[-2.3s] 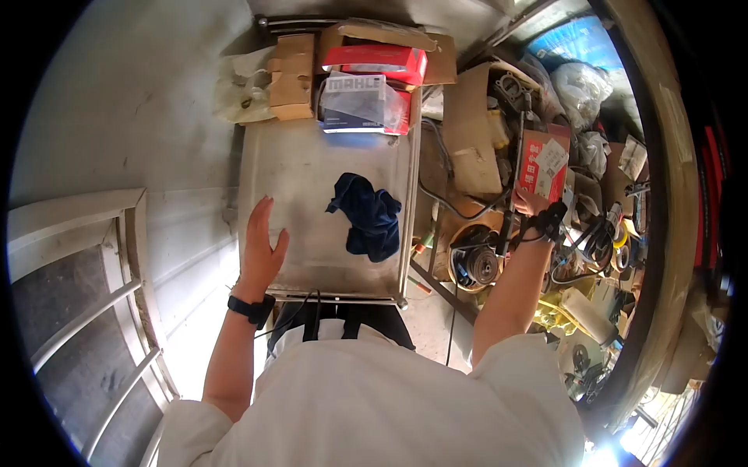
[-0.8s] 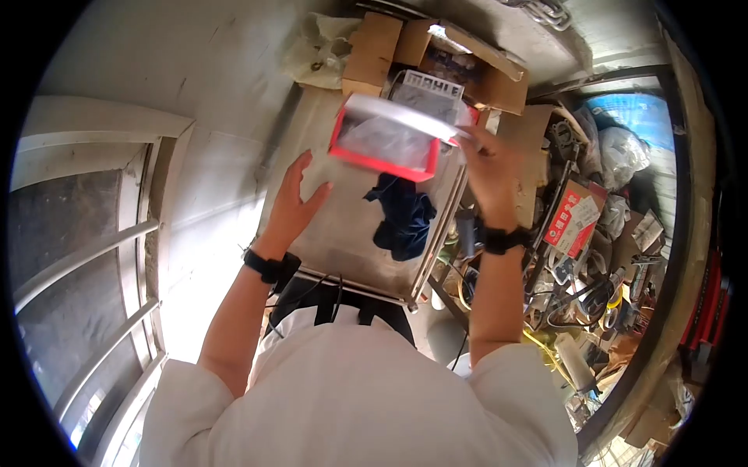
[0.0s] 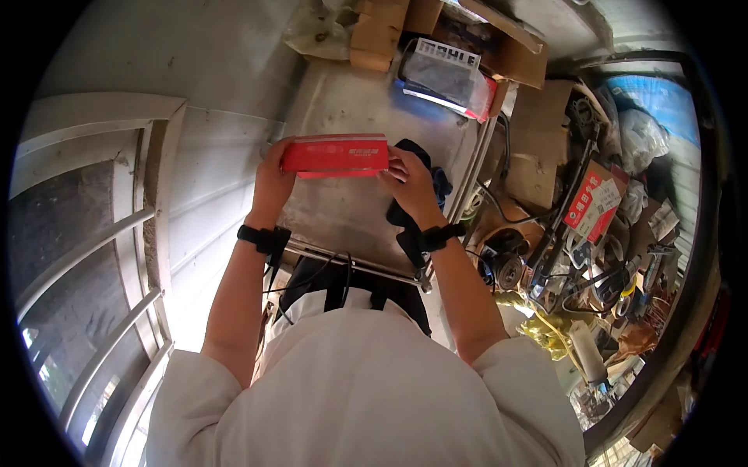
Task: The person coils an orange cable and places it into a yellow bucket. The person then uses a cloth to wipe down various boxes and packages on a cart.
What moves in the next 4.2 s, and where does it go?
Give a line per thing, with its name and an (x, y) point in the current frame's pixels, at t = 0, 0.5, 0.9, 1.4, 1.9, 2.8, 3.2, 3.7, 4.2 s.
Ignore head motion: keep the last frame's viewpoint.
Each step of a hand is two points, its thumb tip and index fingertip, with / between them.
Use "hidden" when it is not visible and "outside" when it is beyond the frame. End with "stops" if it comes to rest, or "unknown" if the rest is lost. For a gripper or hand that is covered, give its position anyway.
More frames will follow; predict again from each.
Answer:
red cardboard box with white stripe: (335, 156) (342, 166) (338, 161) (350, 171) (341, 155) (339, 156) (334, 176) stops
dark blue cloth: (425, 181) (410, 187) (382, 182) (384, 204) (386, 163) (377, 171) (395, 162) (374, 176) (377, 176)
left hand: (293, 164)/(294, 139) (299, 188)/(296, 163) (303, 177)/(309, 172) (318, 191)/(318, 189) (315, 197)/(318, 195) (318, 197)/(304, 193) stops
right hand: (376, 175)/(385, 148) (428, 185)/(430, 172) (329, 214)/(323, 198) (395, 160)/(401, 158) (327, 187)/(332, 184) (317, 193)/(310, 176) (348, 162)/(344, 144) (354, 139)/(353, 131) (365, 146)/(360, 134)

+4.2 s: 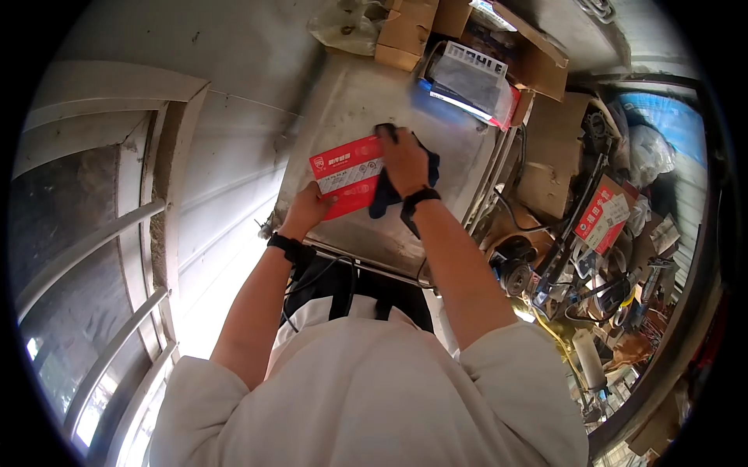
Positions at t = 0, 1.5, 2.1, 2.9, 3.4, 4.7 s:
red cardboard box with white stripe: (349, 176) (378, 180) (373, 219) (397, 200) (388, 206) (345, 179)
dark blue cloth: (400, 177) (446, 173) (433, 184) (429, 178) (407, 165) (438, 199)
left hand: (334, 197)/(319, 193) (380, 221)/(364, 157) (368, 264)/(356, 181) (393, 225)/(380, 159) (381, 230)/(385, 171) (320, 164)/(324, 147)
right hand: (388, 146)/(384, 133) (401, 202)/(405, 180) (435, 233)/(415, 188) (434, 185)/(419, 171) (406, 176)/(401, 161) (460, 197)/(453, 190)

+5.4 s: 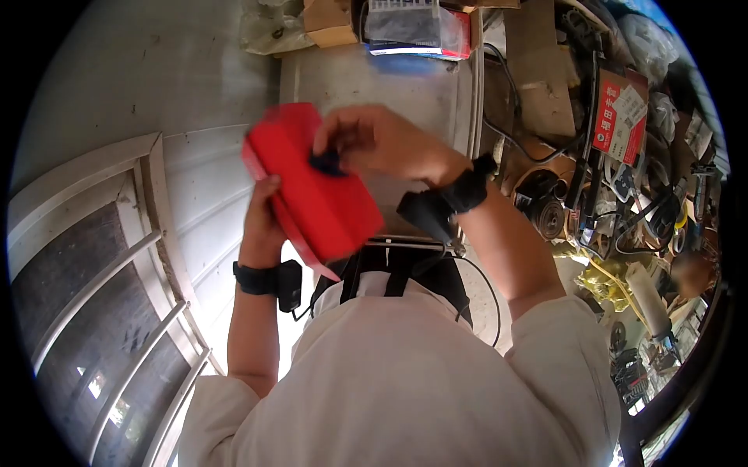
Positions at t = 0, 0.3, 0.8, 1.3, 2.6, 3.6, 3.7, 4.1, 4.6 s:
red cardboard box with white stripe: (311, 184) (274, 160) (291, 160) (364, 194) (340, 162) (351, 166) (354, 166) (340, 160) (315, 231)
dark blue cloth: (327, 161) (365, 144) (382, 136) (384, 112) (422, 122) stops
left hand: (275, 179)/(286, 155) (232, 151)/(248, 136) (241, 147)/(271, 136) (321, 178)/(340, 161) (349, 183)/(328, 128) (344, 186)/(319, 154) (343, 180)/(323, 157) (329, 172)/(321, 151) (340, 241)/(294, 187)
right hand: (344, 165)/(319, 153) (373, 189)/(370, 173) (391, 168)/(396, 149) (383, 148)/(371, 126) (359, 147)/(358, 123) (366, 137)/(371, 133) (358, 145)/(363, 138) (347, 143)/(350, 137) (344, 256)/(354, 170)

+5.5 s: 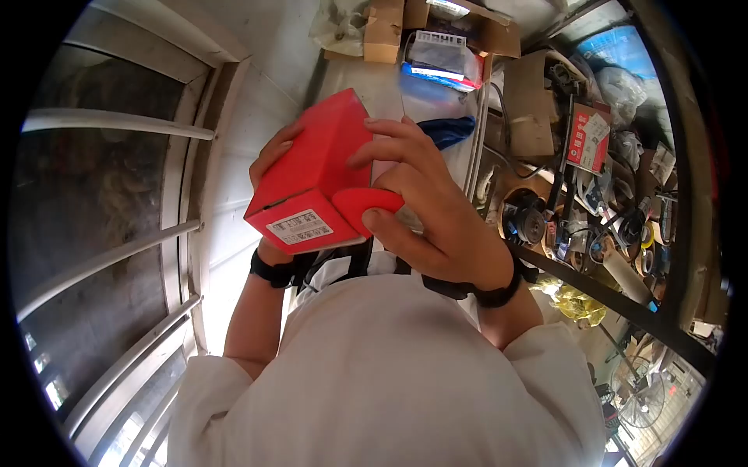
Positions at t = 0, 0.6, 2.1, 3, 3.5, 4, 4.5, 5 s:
red cardboard box with white stripe: (316, 173) (327, 210) (375, 171) (369, 171) (357, 161) (367, 183) (386, 187) (391, 187)
left hand: (343, 206)/(291, 144) (318, 227)/(286, 204) (361, 183)/(367, 152) (369, 182)/(341, 136) (358, 178)/(320, 135) (348, 197)/(324, 164) (368, 206)/(345, 170) (383, 207)/(373, 175)
right hand: (376, 214)/(378, 200) (451, 150)/(427, 102) (420, 151)/(385, 138) (408, 214)/(419, 189) (404, 212)/(406, 174) (471, 134)/(467, 100) (458, 141)/(461, 111) (440, 132)/(436, 103)

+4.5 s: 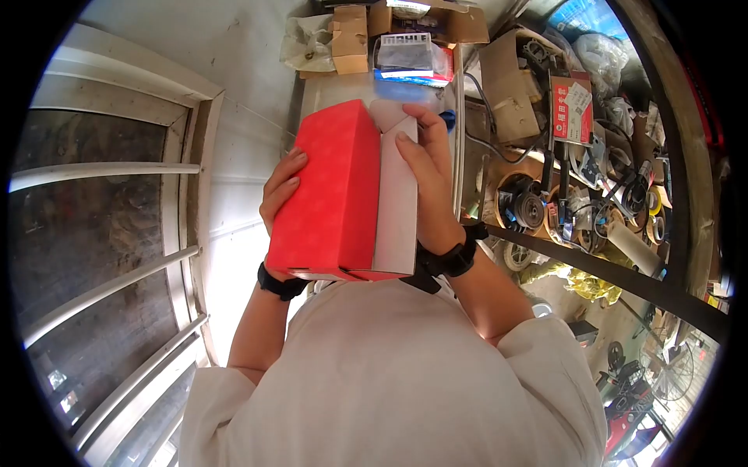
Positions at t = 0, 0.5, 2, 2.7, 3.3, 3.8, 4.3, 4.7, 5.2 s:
red cardboard box with white stripe: (339, 193) (350, 190) (329, 150) (323, 184) (307, 154) (288, 197) (298, 186) (289, 221) (307, 226)
dark blue cloth: (448, 120) (448, 120) (401, 140) (372, 152) (372, 173) (347, 231) (384, 163) (357, 158) (348, 170)
left hand: (329, 213)/(299, 183) (348, 212)/(328, 183) (331, 191)/(291, 146) (330, 207)/(317, 153) (336, 210)/(284, 153) (309, 237)/(286, 187) (298, 239)/(252, 188) (307, 246)/(267, 192) (304, 268)/(271, 209)
right hand: (400, 136)/(405, 107) (386, 131)/(385, 104) (409, 147)/(408, 130) (354, 161)/(346, 130) (364, 141)/(333, 122) (356, 150)/(329, 154) (415, 125)/(377, 120) (317, 205)/(293, 160) (361, 149)/(348, 142)

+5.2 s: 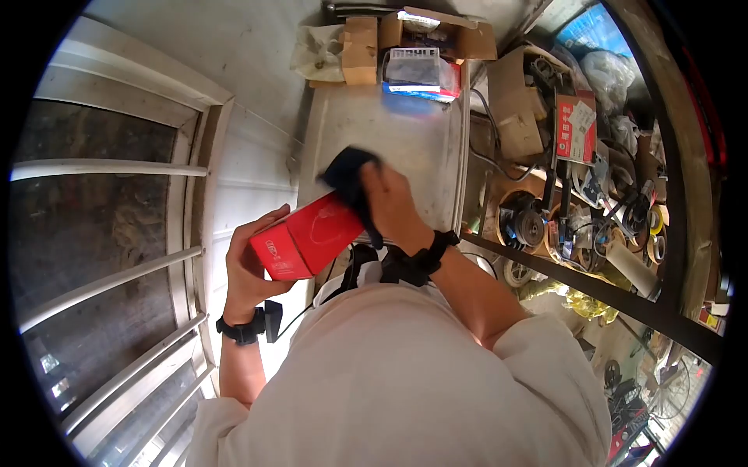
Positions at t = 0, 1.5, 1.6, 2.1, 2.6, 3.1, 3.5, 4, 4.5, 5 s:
red cardboard box with white stripe: (309, 236) (602, 185) (602, 182) (600, 180) (591, 181) stops
dark blue cloth: (352, 182) (395, 180) (395, 180) (395, 180) (395, 180) (395, 180) (395, 180) (384, 187) (303, 157) (286, 149)
clear plastic bag: (417, 69) (417, 69) (417, 69) (417, 69) (417, 69) (406, 128) (363, 170) (309, 186) (278, 184) (280, 182)
left hand: (303, 275)/(275, 217) (350, 243)/(308, 184) (345, 276)/(275, 243) (215, 282)/(143, 272) (321, 174)/(327, 143) (335, 178)/(319, 141) (361, 177)/(356, 163) (283, 199)/(287, 195) (280, 191)/(272, 163) (258, 197)/(290, 162)
right hand: (364, 164)/(352, 155) (600, 189)/(586, 211) (603, 184)/(593, 213) (589, 169)/(586, 186) (436, 89)/(437, 63) (417, 105)/(417, 101) (359, 152)/(361, 139) (389, 191)/(386, 176) (315, 188)/(326, 169) (291, 198)/(289, 161)

